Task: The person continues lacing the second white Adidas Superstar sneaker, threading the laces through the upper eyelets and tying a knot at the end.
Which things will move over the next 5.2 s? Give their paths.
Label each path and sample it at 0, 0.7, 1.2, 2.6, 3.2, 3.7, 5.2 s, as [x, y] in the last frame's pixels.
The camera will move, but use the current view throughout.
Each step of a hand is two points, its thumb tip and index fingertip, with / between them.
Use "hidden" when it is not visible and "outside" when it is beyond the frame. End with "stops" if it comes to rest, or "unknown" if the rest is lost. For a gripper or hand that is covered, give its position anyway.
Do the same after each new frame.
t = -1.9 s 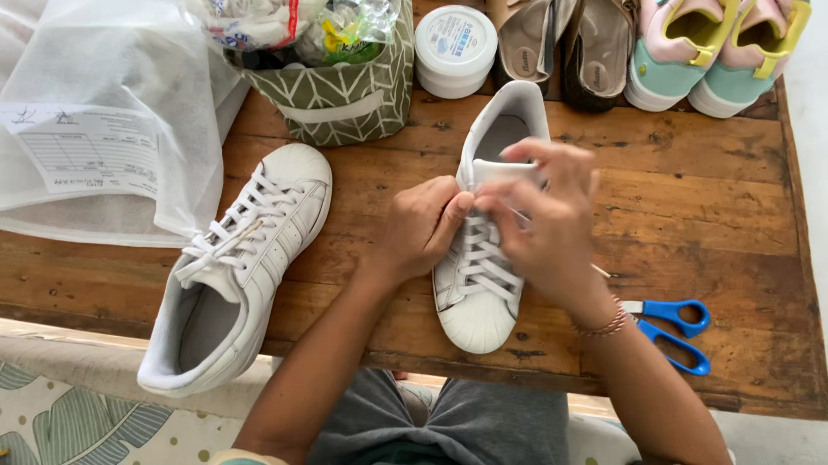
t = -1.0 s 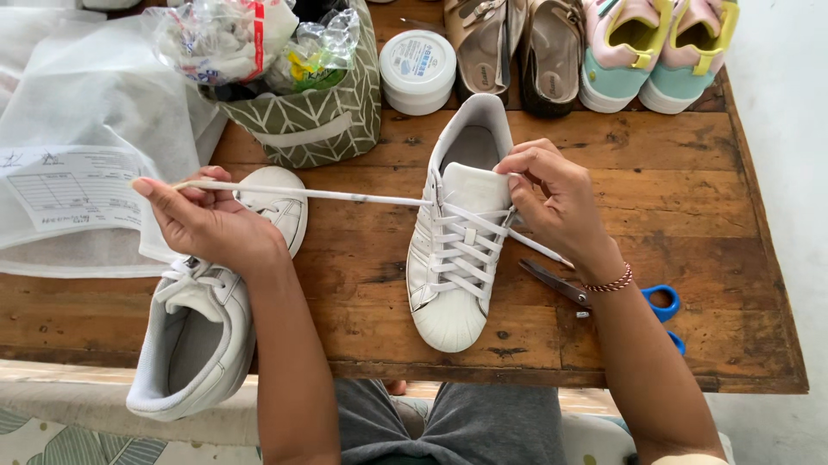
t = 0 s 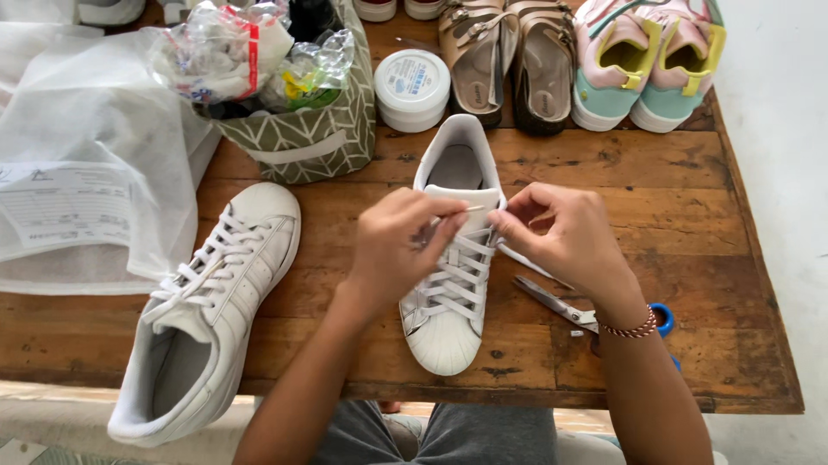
white shoelace: [459, 258] [488, 258] [488, 261] [470, 257] [489, 250] [481, 254] [455, 274]
left hand: [465, 219]/[467, 210] [490, 215]/[487, 218] [497, 217]/[493, 220] [475, 192]/[474, 162] [478, 189]/[464, 163] [450, 166]/[433, 176] [424, 259]/[419, 235]
right hand: [493, 219]/[508, 220] [513, 221]/[504, 225] [507, 221]/[502, 223] [546, 227]/[549, 225] [691, 229]/[684, 258] [534, 208]/[534, 196] [434, 234]/[442, 234]

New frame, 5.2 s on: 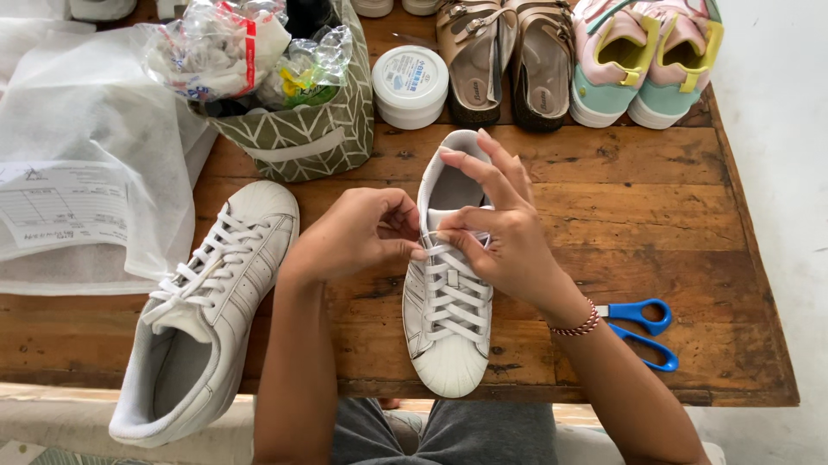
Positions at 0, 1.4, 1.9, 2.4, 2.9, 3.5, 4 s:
white shoelace: [454, 271] [448, 256] [450, 254] [453, 258] [451, 263] [443, 257] [456, 259]
left hand: [422, 256]/[418, 232] [340, 232]/[335, 247] [330, 216]/[319, 225] [395, 218]/[390, 211] [416, 222]/[404, 239] [391, 220]/[379, 240] [418, 226]/[406, 234]
right hand: [433, 232]/[440, 232] [462, 266]/[477, 209] [489, 258]/[490, 190] [487, 250]/[489, 253] [449, 217]/[448, 185] [412, 242]/[418, 221] [497, 228]/[510, 230]

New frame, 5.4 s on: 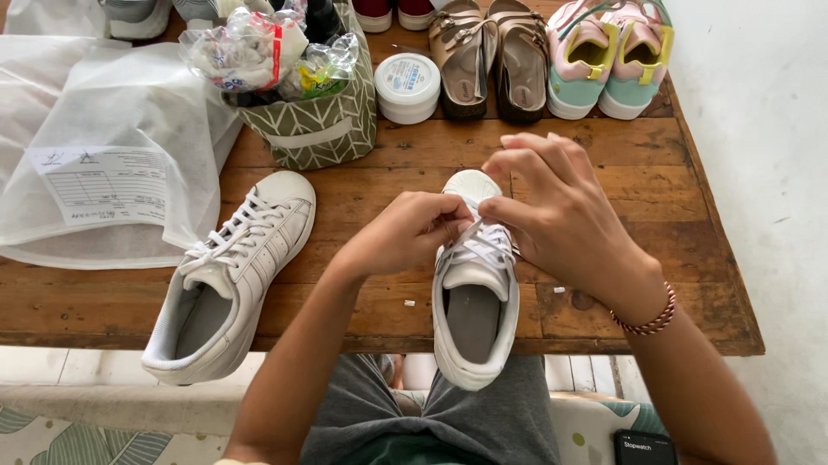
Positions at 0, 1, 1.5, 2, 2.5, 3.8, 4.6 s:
white Adidas sneaker: [475, 278] [460, 270] [453, 307] [474, 268] [471, 268] [467, 263] [464, 265]
white shoelace: [479, 243] [459, 228] [472, 310] [481, 280] [479, 277] [477, 275] [474, 272]
blue-handled scissors: [575, 269] [575, 269] [625, 266] [615, 256] stops
left hand: [456, 232]/[461, 237] [412, 295]/[422, 271] [417, 238]/[447, 253] [465, 198]/[476, 184] [479, 325]/[463, 315] [467, 298]/[466, 305] [471, 278]/[457, 282]
right hand: [488, 209]/[488, 212] [523, 225]/[519, 207] [570, 237]/[566, 219] [524, 324]/[514, 311] [513, 313]/[507, 305] [529, 285]/[495, 287] [503, 272]/[495, 290]

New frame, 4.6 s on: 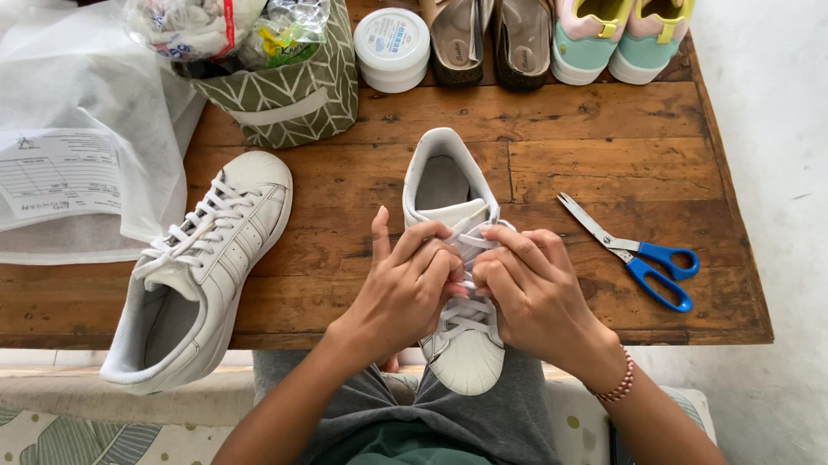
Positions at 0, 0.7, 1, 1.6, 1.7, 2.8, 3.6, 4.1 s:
left hand: [463, 275]/[447, 279] [461, 293]/[447, 282] [457, 292]/[432, 275] [457, 271]/[439, 273] [456, 266]/[440, 272] [449, 265]/[443, 273] [447, 280]/[437, 283] [438, 269]/[444, 261]
right hand: [498, 269]/[489, 288] [504, 280]/[480, 270] [498, 286]/[489, 276] [469, 269]/[481, 269] [470, 266]/[479, 271] [499, 280]/[504, 278] [446, 347]/[505, 252] [458, 345]/[513, 257]

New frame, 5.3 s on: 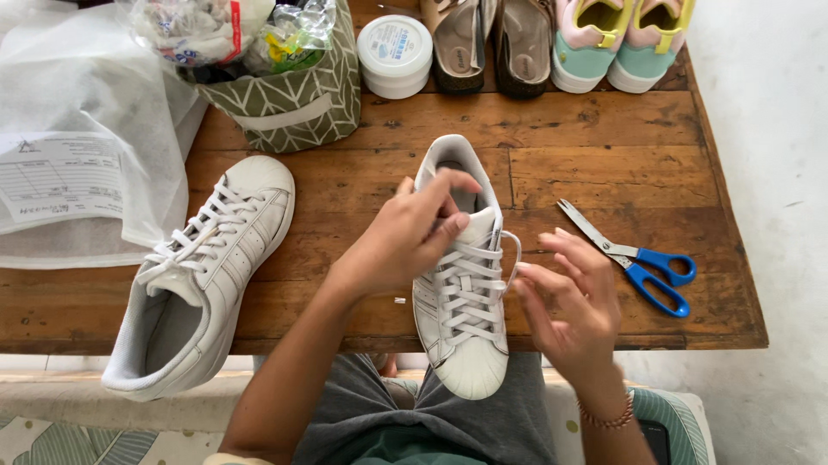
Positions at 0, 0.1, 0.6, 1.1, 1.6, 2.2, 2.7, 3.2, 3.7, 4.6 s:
white shoelace: [471, 278] [472, 275] [469, 268] [470, 268] [472, 266] [477, 267] [482, 269] [478, 266] stops
left hand: [466, 218]/[477, 200] [469, 219]/[470, 170] [474, 226]/[472, 208] [457, 227]/[457, 199] [464, 251]/[459, 207] [465, 261]/[455, 199] [458, 259]/[453, 268] [454, 265]/[448, 264] [446, 265]/[430, 265] [463, 195]/[467, 174]
right hand: [521, 283]/[522, 271] [495, 281]/[504, 270] [515, 261]/[518, 259] [501, 273]/[506, 268] [521, 257]/[516, 259] [515, 255]/[516, 263] [455, 347]/[523, 275] [455, 338]/[514, 276] [461, 330]/[511, 274] [513, 249]/[530, 235]

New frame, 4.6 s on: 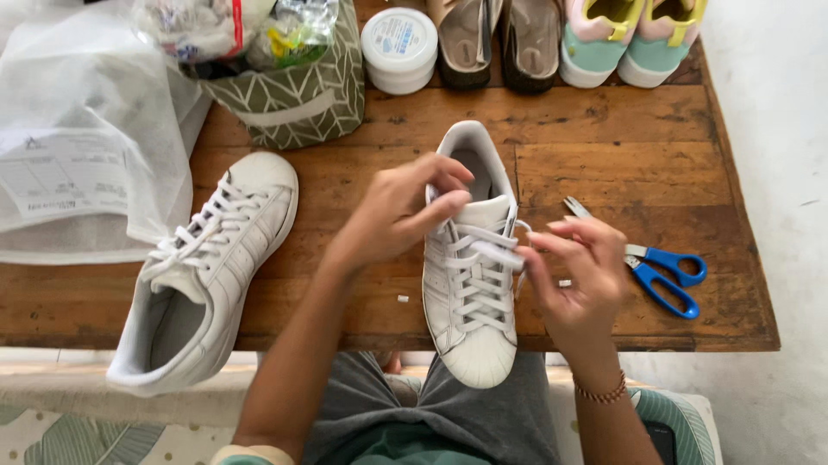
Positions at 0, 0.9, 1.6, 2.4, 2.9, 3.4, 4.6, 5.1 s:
white shoelace: [481, 262] [480, 257] [495, 263] [488, 255] [488, 251] [485, 258] [465, 244] [466, 244]
left hand: [463, 197]/[468, 175] [476, 215]/[479, 214] [477, 220]/[475, 226] [470, 257]/[465, 239] [443, 222]/[454, 231] [450, 255]/[446, 256] [408, 242]/[418, 244] [412, 242]/[416, 245]
right hand: [515, 250]/[532, 236] [505, 246]/[529, 245] [532, 239]/[555, 241] [454, 352]/[521, 280] [454, 346]/[515, 277] [454, 347]/[517, 278] [453, 336]/[507, 273] [454, 338]/[508, 272]

